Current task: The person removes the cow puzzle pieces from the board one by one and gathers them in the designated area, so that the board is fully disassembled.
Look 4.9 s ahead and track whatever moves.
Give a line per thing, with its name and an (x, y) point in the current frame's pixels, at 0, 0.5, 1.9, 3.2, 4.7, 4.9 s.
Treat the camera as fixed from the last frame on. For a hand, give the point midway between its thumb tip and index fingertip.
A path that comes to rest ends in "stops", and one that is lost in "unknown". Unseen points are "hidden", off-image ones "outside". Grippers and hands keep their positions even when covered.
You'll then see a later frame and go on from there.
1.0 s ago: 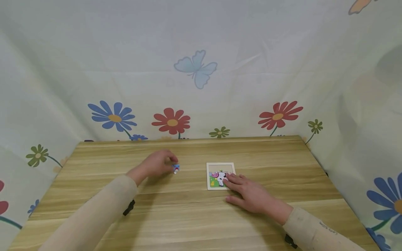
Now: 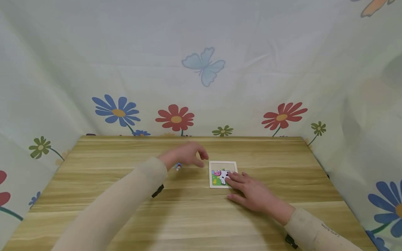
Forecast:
left hand: (202, 161) (210, 168) (211, 172) (214, 170) stops

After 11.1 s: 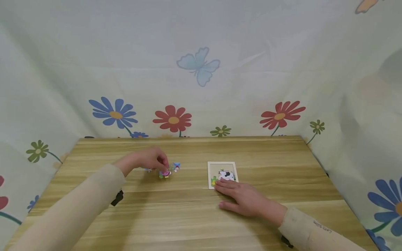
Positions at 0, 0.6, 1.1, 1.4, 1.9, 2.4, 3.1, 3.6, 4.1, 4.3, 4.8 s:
pink cow snout puzzle piece: (165, 174) (151, 179) stops
left hand: (164, 169) (151, 174) (149, 174) (148, 174) (144, 180) (143, 179) (142, 178) (142, 178) (143, 179) (143, 179) (159, 170)

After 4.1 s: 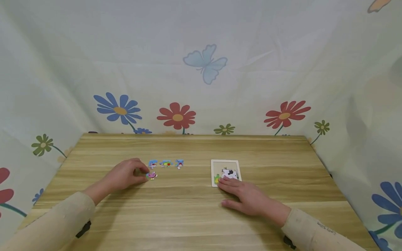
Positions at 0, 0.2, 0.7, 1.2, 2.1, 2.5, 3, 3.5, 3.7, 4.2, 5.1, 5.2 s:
left hand: (146, 175) (146, 175) (163, 168) (190, 164) (217, 165) (220, 166) stops

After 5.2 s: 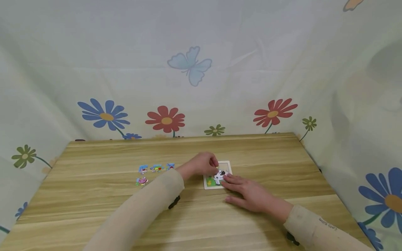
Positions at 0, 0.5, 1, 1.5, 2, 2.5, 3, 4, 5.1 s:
white cow body puzzle piece: (218, 175) (218, 175) (217, 173) (203, 170) (179, 171) (161, 178) (156, 182) stops
left hand: (213, 168) (214, 169) (212, 166) (199, 164) (175, 165) (158, 171) (154, 174) (151, 179) (150, 179)

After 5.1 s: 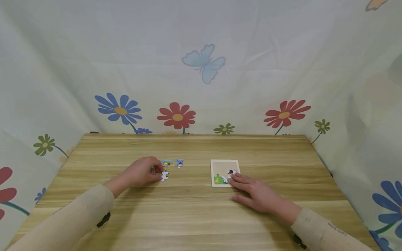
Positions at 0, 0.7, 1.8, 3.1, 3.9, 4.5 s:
left hand: (159, 174) (160, 173) (206, 165) (225, 168) stops

